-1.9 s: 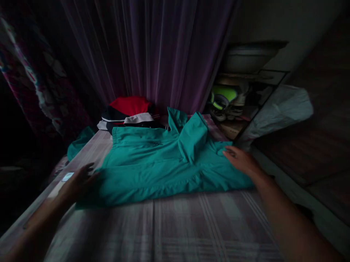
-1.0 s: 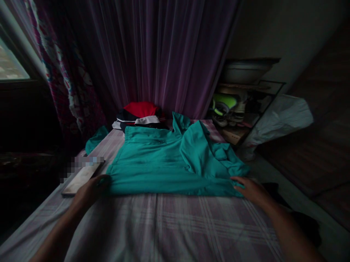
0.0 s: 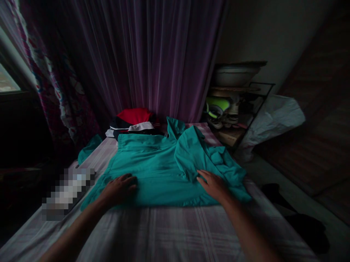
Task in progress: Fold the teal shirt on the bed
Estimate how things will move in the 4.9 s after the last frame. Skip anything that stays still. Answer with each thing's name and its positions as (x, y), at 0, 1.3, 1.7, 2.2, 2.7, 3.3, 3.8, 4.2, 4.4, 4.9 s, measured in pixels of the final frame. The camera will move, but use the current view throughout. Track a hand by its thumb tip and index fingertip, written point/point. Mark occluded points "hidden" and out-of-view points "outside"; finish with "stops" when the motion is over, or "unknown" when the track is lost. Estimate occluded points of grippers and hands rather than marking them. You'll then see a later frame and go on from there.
left hand: (134, 184)/(136, 177) (149, 122)/(151, 122) (124, 138)/(126, 140) (108, 188)/(116, 186) (105, 196)/(113, 194) (140, 181)/(138, 171) (141, 182)/(139, 171) (142, 182)/(141, 171) (138, 182)/(137, 171) (128, 184)/(128, 172)
right hand: (198, 178)/(195, 172) (212, 174)/(211, 169) (220, 181)/(213, 175) (231, 190)/(221, 188) (236, 193)/(226, 189) (152, 182)/(153, 171) (202, 178)/(202, 169) (170, 182)/(170, 171) (172, 182)/(172, 172) (202, 186)/(199, 175)

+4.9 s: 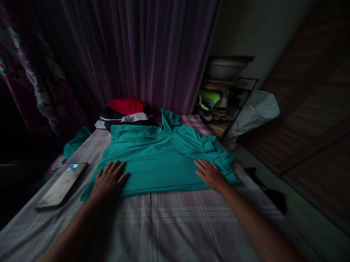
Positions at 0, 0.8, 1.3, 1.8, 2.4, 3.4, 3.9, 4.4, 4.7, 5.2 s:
left hand: (125, 174)/(124, 163) (123, 173)/(121, 163) (123, 174)/(122, 163) (123, 175)/(122, 164) (124, 175)/(123, 164) (113, 166)/(111, 160) (110, 168)/(111, 166) (107, 170)/(102, 170) (106, 169)/(100, 166) (119, 166)/(116, 158)
right hand: (196, 171)/(193, 163) (222, 167)/(221, 169) (222, 165)/(218, 161) (197, 179)/(193, 169) (174, 169)/(173, 158) (173, 172)/(172, 163) stops

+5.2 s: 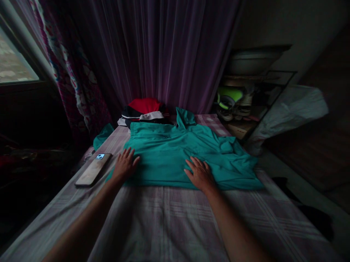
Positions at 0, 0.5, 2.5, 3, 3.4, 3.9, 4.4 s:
left hand: (136, 158)/(134, 151) (143, 164)/(141, 155) (136, 117)/(131, 117) (139, 120)/(134, 116) (161, 147)/(162, 140) (156, 162)/(156, 154) (155, 166)/(154, 157)
right hand: (186, 169)/(186, 161) (175, 158)/(176, 148) (172, 165)/(174, 156) (171, 164)/(174, 156) (171, 164)/(174, 155) (171, 162)/(174, 154) (193, 169)/(194, 159)

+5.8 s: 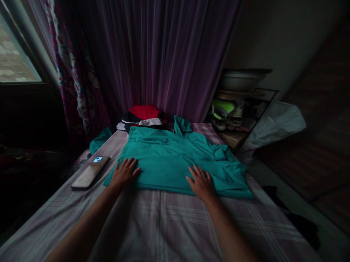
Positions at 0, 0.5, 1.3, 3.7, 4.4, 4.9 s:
teal long-sleeved shirt: (174, 159) (174, 160) (172, 161) (170, 169) stops
left hand: (141, 169)/(140, 160) (138, 170)/(137, 161) (136, 156)/(136, 155) (124, 150)/(132, 150) (125, 148)/(132, 145) (120, 146)/(128, 145)
right hand: (189, 177)/(189, 168) (172, 163)/(174, 155) (198, 148)/(197, 148) unknown

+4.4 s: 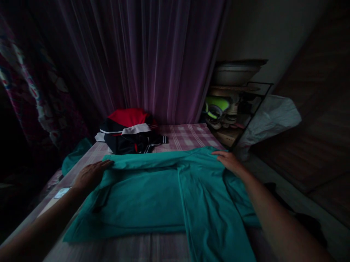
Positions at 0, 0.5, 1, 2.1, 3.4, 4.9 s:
left hand: (101, 171)/(113, 163) (96, 168)/(108, 163) (117, 162)/(119, 161) (135, 172)/(138, 162) (164, 184)/(162, 181) (101, 153)/(104, 158)
right hand: (215, 158)/(208, 155) (211, 151)/(210, 152) (205, 155)/(204, 150) (200, 160)/(198, 154) (228, 184)/(219, 180) (204, 162)/(200, 159)

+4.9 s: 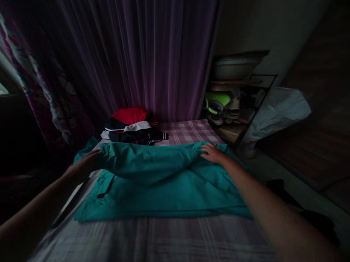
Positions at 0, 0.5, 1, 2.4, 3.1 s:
right hand: (201, 156)/(198, 154) (201, 151)/(200, 150) (153, 162)/(154, 155) (155, 169)/(157, 161) (149, 179)/(152, 165)

